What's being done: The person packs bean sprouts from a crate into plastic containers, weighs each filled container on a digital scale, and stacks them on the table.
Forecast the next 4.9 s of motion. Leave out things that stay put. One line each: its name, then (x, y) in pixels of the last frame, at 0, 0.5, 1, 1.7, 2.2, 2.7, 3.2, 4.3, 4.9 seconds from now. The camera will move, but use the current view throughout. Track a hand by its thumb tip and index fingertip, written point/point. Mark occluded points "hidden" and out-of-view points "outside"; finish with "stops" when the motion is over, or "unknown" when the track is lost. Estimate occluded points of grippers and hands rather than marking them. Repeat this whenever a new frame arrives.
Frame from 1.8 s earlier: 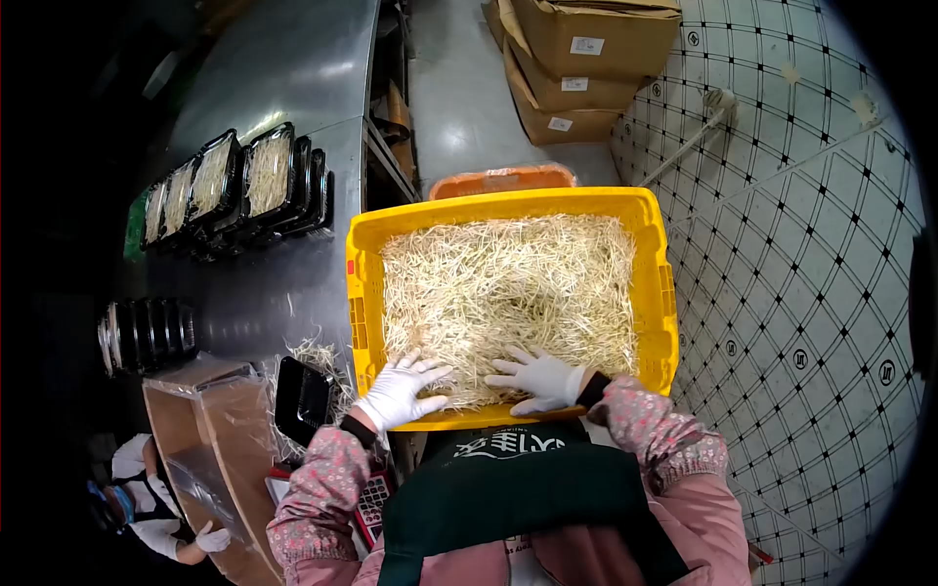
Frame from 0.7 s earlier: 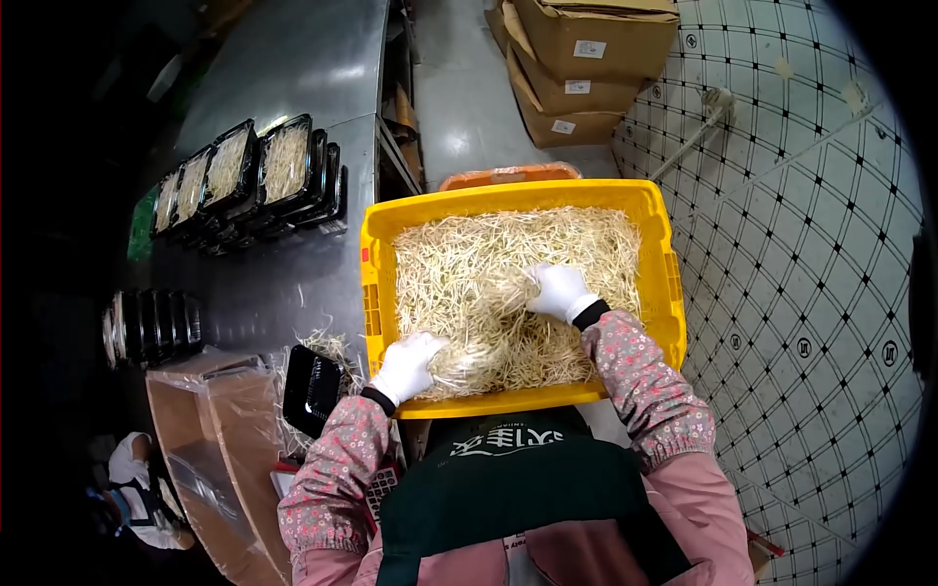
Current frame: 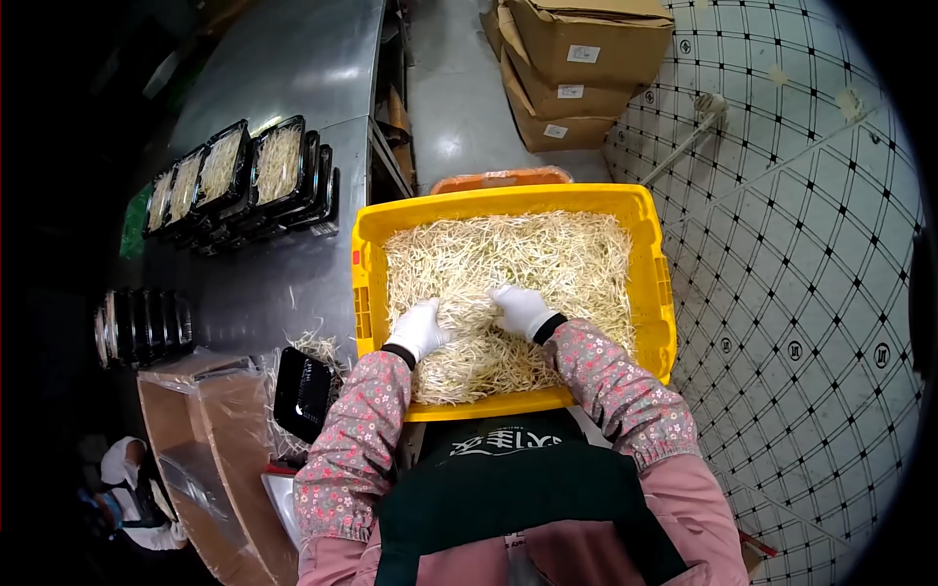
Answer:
black plastic tray: (302, 393) (302, 393) (302, 393) (302, 393) (301, 390) (273, 428) (271, 536) (296, 535) (296, 535)
handful of bean sprouts: (466, 312) (426, 329) (377, 374) (377, 374) (416, 329) (366, 383) (249, 567) (285, 555) (285, 555)
left hand: (451, 340)/(438, 305) (431, 362)/(402, 319) (348, 381)/(359, 358) (293, 430)/(284, 441) (302, 418)/(303, 419) (259, 460)/(251, 455) (286, 541)/(262, 544) (293, 566)/(260, 566) (308, 552)/(271, 558)
right hand: (498, 317)/(488, 288) (476, 318)/(452, 286) (448, 404)/(422, 324) (446, 366)/(416, 291) (459, 326)/(434, 281) (429, 354)/(399, 296) (278, 535)/(259, 537) (281, 525)/(232, 519) (247, 492)/(245, 481)

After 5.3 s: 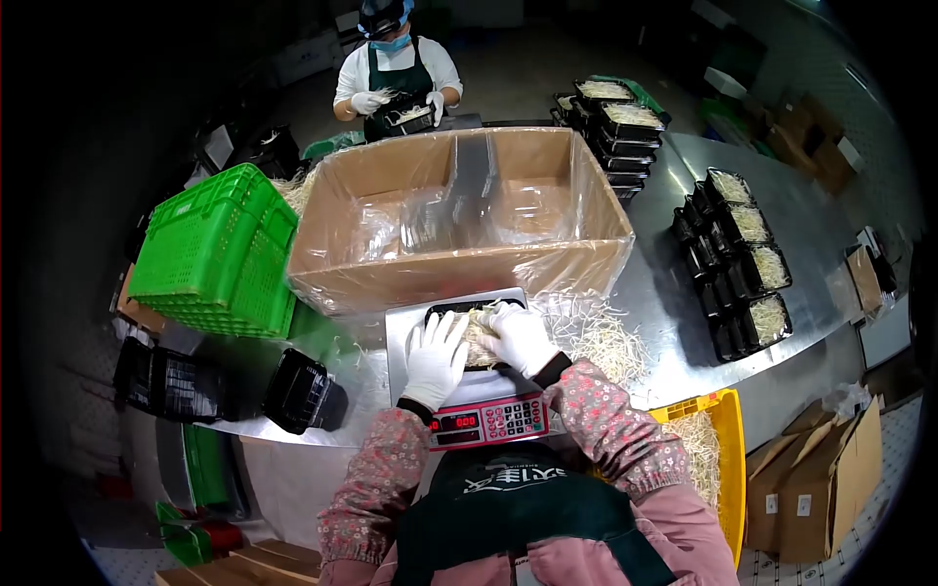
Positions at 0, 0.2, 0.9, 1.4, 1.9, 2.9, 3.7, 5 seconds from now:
black plastic tray: (478, 334) (478, 334) (478, 334) (478, 334) (478, 334) (477, 337) (474, 332) (784, 309)
clear plastic lid: hidden hidden hidden (486, 200) (524, 214) (477, 334) (474, 329) (787, 307)
handful of bean sprouts: (478, 334) (479, 335) (479, 335) (479, 335) (479, 335) (477, 337) (474, 332) (786, 307)
left hand: (465, 348)/(464, 321) (468, 361)/(450, 318) (484, 340)/(478, 315) (412, 335)/(392, 302) (341, 310)/(356, 290) (432, 321)/(433, 317) (437, 361)/(450, 377) (478, 323)/(482, 325)
right hand: (477, 337)/(484, 319) (534, 315)/(532, 310) (460, 332)/(482, 300) (479, 206)/(500, 201) (545, 167)/(540, 160) (506, 302)/(506, 305) (511, 308)/(533, 317) (789, 322)/(784, 329)

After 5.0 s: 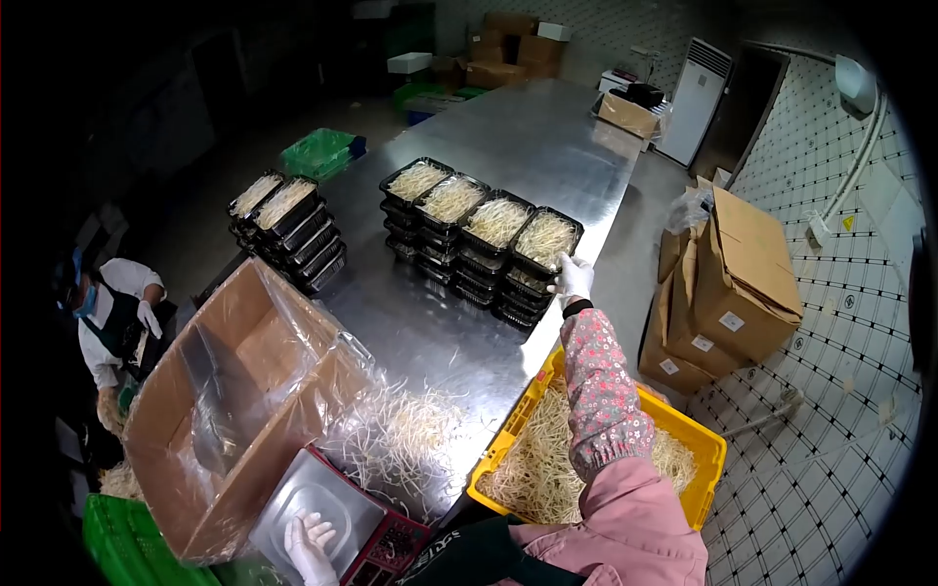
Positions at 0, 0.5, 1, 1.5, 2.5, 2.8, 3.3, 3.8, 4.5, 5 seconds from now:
black plastic tray: outside outside outside (314, 452) (388, 424) stops
left hand: (290, 516)/(298, 509) outside outside (320, 491)/(318, 477) (603, 543)/(636, 511) (609, 535)/(640, 506) (605, 534)/(640, 504) (619, 518)/(642, 502) (571, 445)/(584, 413) (581, 439)/(579, 417)
right hand: (559, 249)/(560, 258) (547, 331)/(541, 327) (324, 563)/(302, 544) (356, 502)/(353, 470) (634, 552)/(648, 507) (640, 543)/(649, 502) (641, 543)/(645, 501) (643, 533)/(647, 500) (616, 470)/(627, 433) (617, 441)/(619, 424)

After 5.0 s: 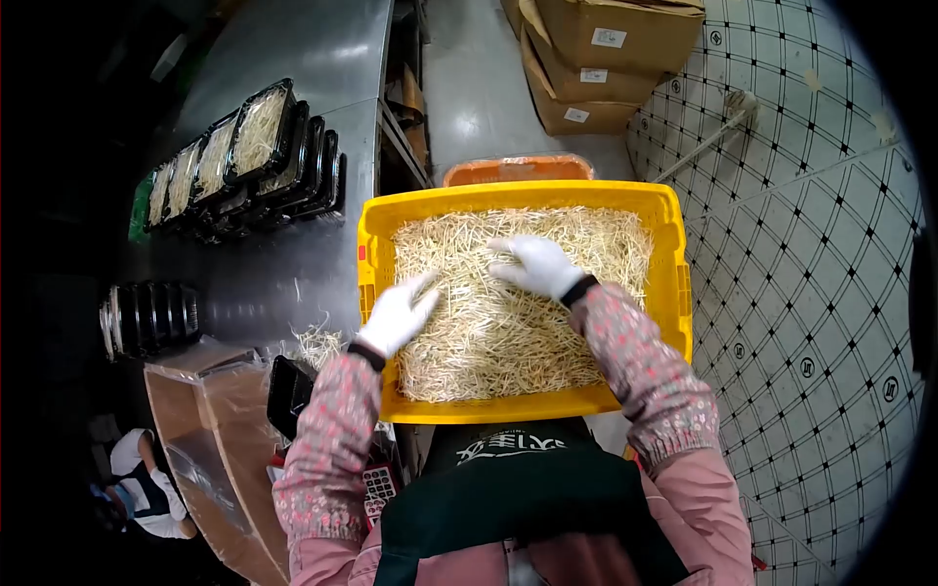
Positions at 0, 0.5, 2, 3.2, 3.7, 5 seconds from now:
black plastic tray: (290, 398) (290, 398) (290, 398) (290, 398) (301, 386) (310, 524)
handful of bean sprouts: hidden hidden (474, 260) (439, 297) (443, 346) (310, 538)
left hand: (440, 301)/(431, 269) (454, 375)/(432, 300) (449, 343)/(457, 299) (283, 431)/(267, 431) (306, 425)/(306, 425) (312, 542)/(290, 541)
right hand: (492, 273)/(491, 244) (496, 363)/(490, 293) (503, 282)/(497, 256) (462, 322)/(449, 251) (472, 363)/(452, 306) (329, 542)/(301, 536)

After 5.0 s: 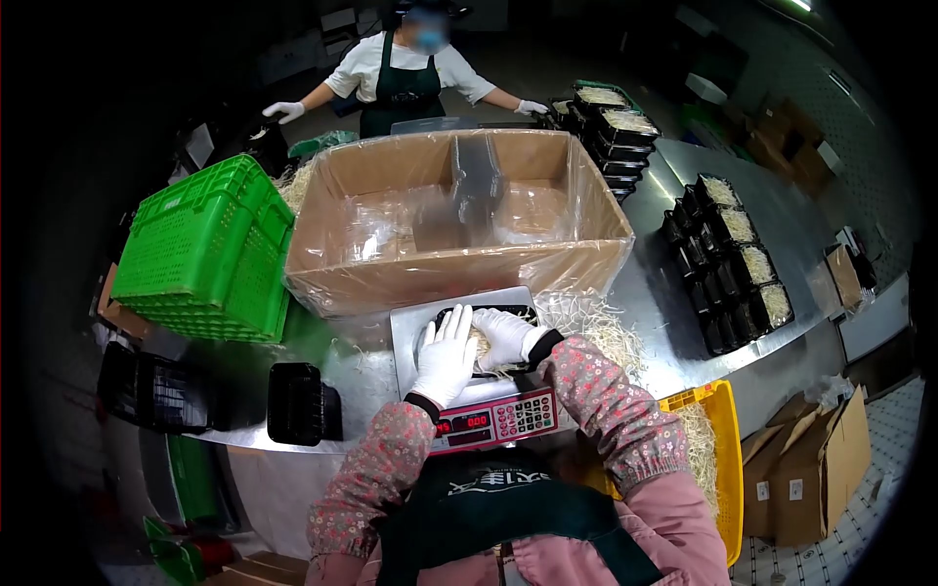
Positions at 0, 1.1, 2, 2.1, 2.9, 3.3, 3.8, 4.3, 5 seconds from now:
clear plastic lid: hidden hidden hidden hidden hidden hidden (490, 273) (493, 333) (579, 324)
handful of bean sprouts: (479, 341) (500, 334) (501, 334) (504, 333) (494, 336) stops
left hand: (474, 343)/(465, 309) (498, 362)/(482, 313) (509, 354)/(494, 311) (510, 357)/(493, 308) (495, 350)/(484, 313) (469, 353)/(439, 302) (373, 300)/(411, 293) (452, 313)/(451, 293) (386, 319)/(388, 296)
right hand: (477, 366)/(466, 324) (527, 345)/(528, 323) (522, 329)/(525, 326) (536, 323)/(538, 321) (476, 337)/(481, 320) (499, 208)/(487, 172) (537, 263)/(534, 260) (510, 342)/(513, 293) (586, 315)/(587, 306)

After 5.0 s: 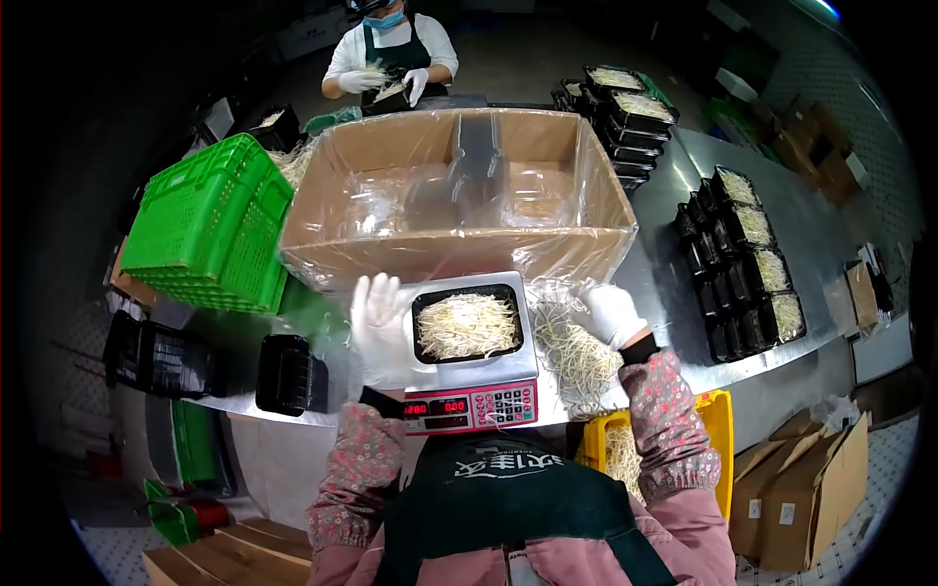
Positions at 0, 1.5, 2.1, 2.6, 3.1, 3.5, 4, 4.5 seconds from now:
black plastic tray: (466, 324) (470, 325) (467, 322) (454, 326) (616, 303) (754, 174) (746, 165) (745, 173)
clear plastic lid: (564, 316) (470, 322) (467, 319) (455, 323) (617, 301) (755, 171) (747, 163) (746, 169)
handful of bean sprouts: (466, 324) (470, 325) (467, 322) (443, 336) (616, 302) (756, 172) (745, 162) (739, 168)
left hand: (358, 299)/(365, 276) (424, 304)/(423, 296) (425, 343)/(422, 352) (463, 346)/(481, 364) (522, 359)/(527, 367) (497, 322)/(502, 320) (508, 306)/(514, 306) (454, 310)/(460, 309)
right hand: (573, 308)/(575, 298) (499, 286)/(503, 292) (511, 332)/(522, 336) (430, 307)/(441, 286) (646, 297)/(643, 290) (765, 181)/(763, 184) (747, 166)/(762, 155) (737, 167)/(744, 156)

